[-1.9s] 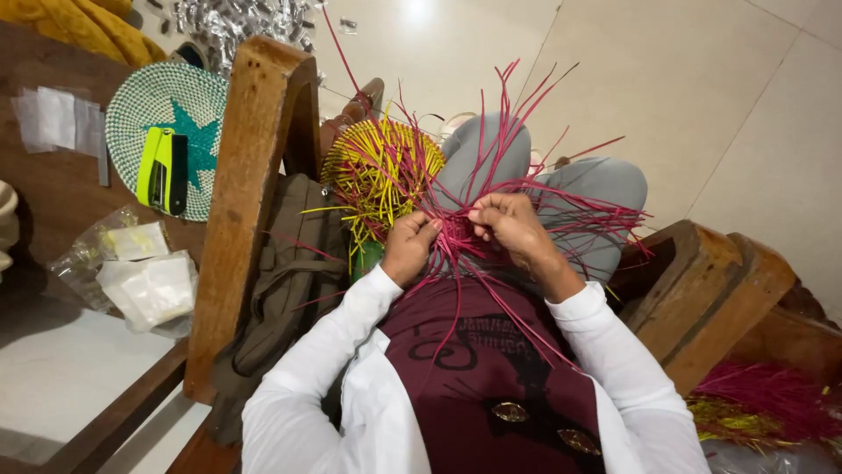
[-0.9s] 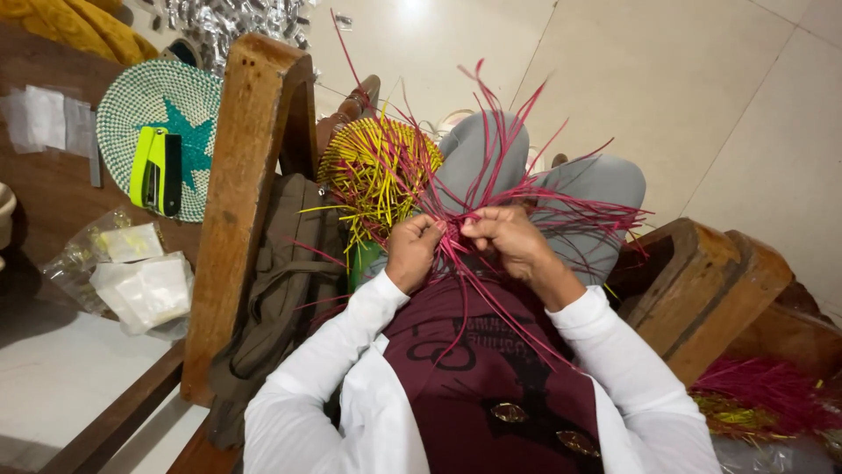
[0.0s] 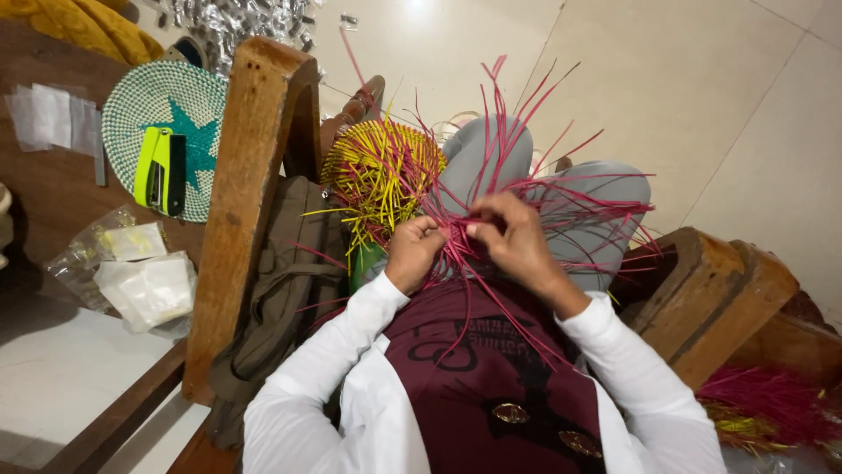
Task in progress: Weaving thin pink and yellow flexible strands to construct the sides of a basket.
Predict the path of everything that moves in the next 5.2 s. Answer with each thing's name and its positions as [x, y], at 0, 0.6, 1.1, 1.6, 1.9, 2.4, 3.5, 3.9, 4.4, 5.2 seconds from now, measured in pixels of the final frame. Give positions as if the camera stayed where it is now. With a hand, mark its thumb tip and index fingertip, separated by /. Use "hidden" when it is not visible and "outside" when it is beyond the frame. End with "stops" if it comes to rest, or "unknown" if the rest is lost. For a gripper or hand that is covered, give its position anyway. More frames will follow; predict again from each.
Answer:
pink woven basket in progress: [457, 237] [458, 238] [455, 239] [456, 241] [456, 240] [455, 239] [457, 239] [456, 240] [455, 238] [472, 230]
left hand: [446, 233]/[449, 233] [450, 230]/[455, 230] [450, 237]/[454, 228] [446, 241]/[452, 228] [446, 241]/[454, 228] [448, 241]/[454, 227] [446, 239]/[451, 226] [452, 238]/[456, 225] [452, 240]/[454, 229] [457, 219]/[450, 226]
right hand: [470, 231]/[472, 214] [468, 240]/[471, 240] [472, 233]/[472, 232] [474, 224]/[476, 214] [471, 228]/[474, 216] [468, 228]/[475, 217] [473, 219]/[479, 214] [471, 219]/[476, 216] [462, 230]/[470, 231] [477, 271]/[475, 257]

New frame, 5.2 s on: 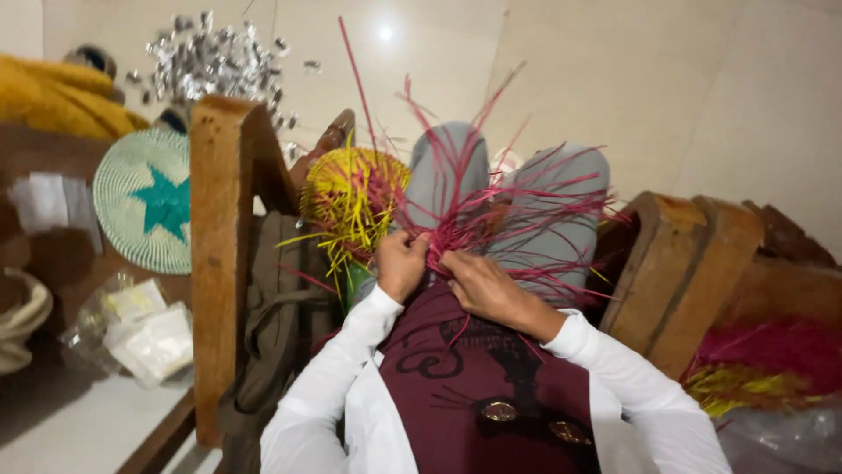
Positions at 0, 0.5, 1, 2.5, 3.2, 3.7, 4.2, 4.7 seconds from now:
pink woven basket in progress: [442, 246] [433, 244] [431, 238] [425, 233] [426, 233] [424, 233] [446, 231] [418, 241]
left hand: [427, 239]/[424, 247] [435, 235]/[427, 244] [437, 227]/[427, 240] [438, 222]/[426, 237] [437, 220]/[426, 242] [435, 224]/[423, 238] [443, 224]/[435, 206] [462, 283]/[470, 288]
right hand: [454, 285]/[448, 272] [650, 291]/[653, 258] outside [835, 370]/[834, 368] [823, 359]/[829, 366] outside outside [500, 294]/[475, 278]

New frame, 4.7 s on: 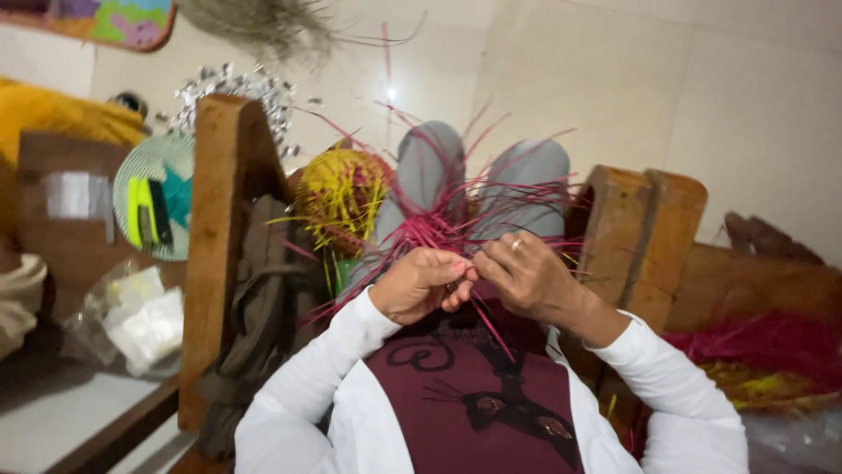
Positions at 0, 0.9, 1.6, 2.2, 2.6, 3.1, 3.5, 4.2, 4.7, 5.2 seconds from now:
single pink strand: [472, 270] [581, 202] [450, 257] [468, 242] [529, 211] [511, 243] outside hidden hidden hidden
left hand: [462, 264]/[470, 271] [414, 289]/[419, 292] [440, 266]/[445, 261] [412, 290]/[425, 285] [359, 287]/[373, 280] [470, 253]/[478, 245] [536, 305]/[546, 293] [523, 289]/[528, 284] [523, 287]/[527, 283] [533, 292]/[537, 288]
right hand: [492, 267]/[470, 253] [772, 114]/[762, 129] [457, 258]/[446, 253] [519, 179]/[524, 182] [741, 130]/[726, 142] [562, 245]/[549, 236] outside outside outside outside

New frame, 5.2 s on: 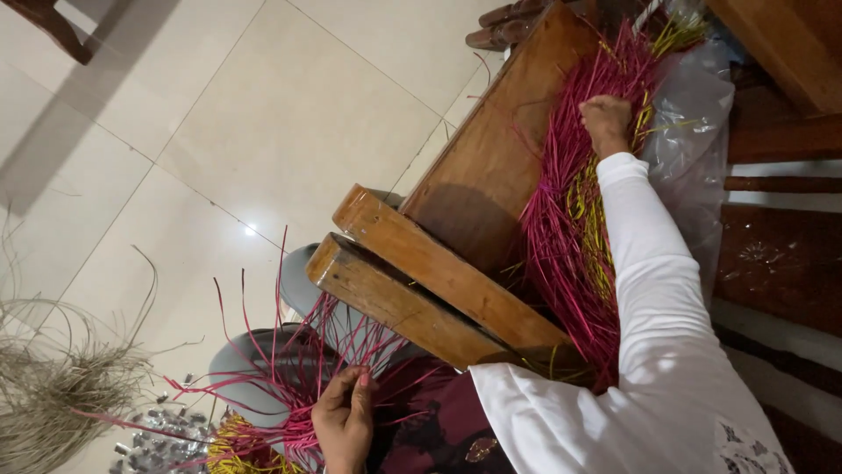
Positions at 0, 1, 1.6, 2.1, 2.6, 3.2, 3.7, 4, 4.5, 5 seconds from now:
single pink strand: hidden hidden [277, 460] [280, 416] [276, 316] [290, 463] [248, 412] [280, 307] [242, 431] [220, 470]
left hand: [365, 380]/[366, 371] [348, 400]/[338, 388] [299, 460]/[287, 449] outside [306, 465]/[314, 455] [297, 458]/[303, 451] outside outside outside outside
right hand: [584, 109]/[583, 105] [452, 158]/[449, 136] [276, 459]/[261, 469] [250, 337]/[253, 344] [269, 169]/[244, 159] [278, 470]/outside [222, 315]/[211, 328] [260, 109]/[256, 107] [256, 346]/[253, 341] [242, 401]/[232, 412]

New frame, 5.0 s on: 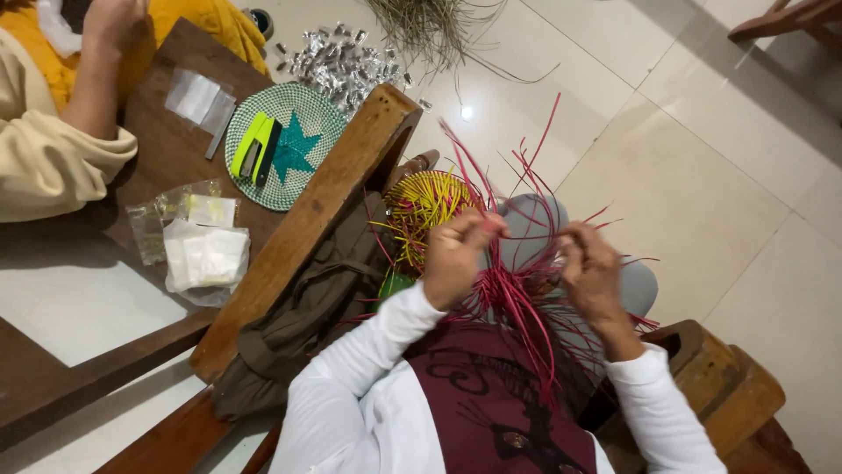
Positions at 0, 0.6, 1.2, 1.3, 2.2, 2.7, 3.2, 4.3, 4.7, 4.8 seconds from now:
pink woven basket in progress: [497, 286] [497, 286] [497, 286] [497, 286] [497, 286] [509, 265] [514, 262] [494, 255] stops
single pink strand: [529, 237] [542, 197] [536, 258] [538, 257] [495, 257] [482, 257] hidden hidden hidden hidden
left hand: [493, 224]/[505, 228] [503, 234]/[506, 236] [529, 265]/[529, 258] [528, 263]/[529, 257] [473, 254]/[475, 252] [472, 266]/[473, 265] [476, 266]/[477, 268] [468, 264]/[470, 267] [474, 268]/[477, 264] [474, 267]/[478, 264]
right hand: [570, 246]/[558, 236] [590, 239]/[612, 214] [541, 262]/[538, 254] [545, 261]/[540, 254] [514, 266]/[521, 258] [496, 282]/[487, 266] [502, 300]/[494, 293] [480, 264]/[484, 258] stops

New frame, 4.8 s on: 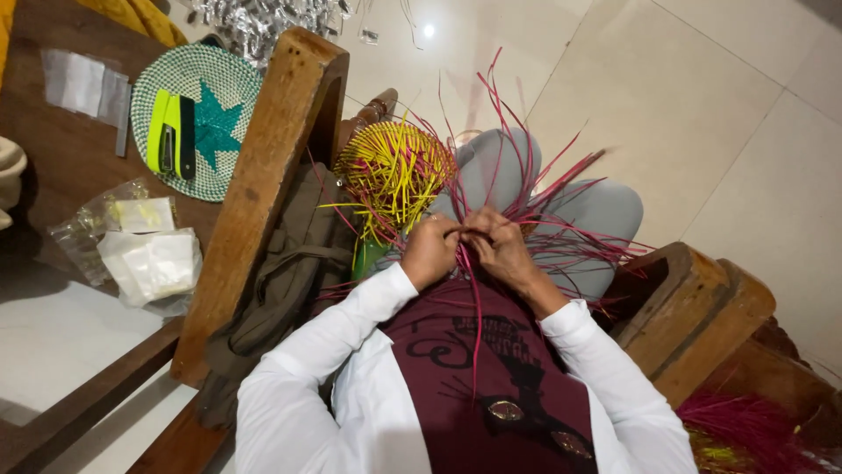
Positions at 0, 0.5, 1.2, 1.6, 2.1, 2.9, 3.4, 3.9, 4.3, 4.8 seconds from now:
pink woven basket in progress: [463, 244] [464, 241] [460, 238] [460, 235] [466, 239] [464, 255] [470, 255] [484, 252] [491, 249] [484, 254]
left hand: [457, 235]/[461, 231] [458, 232]/[459, 237] [459, 236]/[462, 235] [458, 232]/[452, 238] [457, 229]/[446, 242] [460, 221]/[449, 232] [458, 226]/[453, 230] [461, 232]/[458, 226] [463, 228]/[459, 231] [459, 226]/[459, 218]
right hand: [461, 233]/[460, 230] [474, 231]/[465, 236] [466, 240]/[472, 236] [466, 250]/[469, 254] [454, 271]/[472, 270] [459, 261]/[471, 257] [458, 258]/[471, 254] [461, 257]/[472, 251] [462, 257]/[473, 250] [467, 237]/[477, 234]

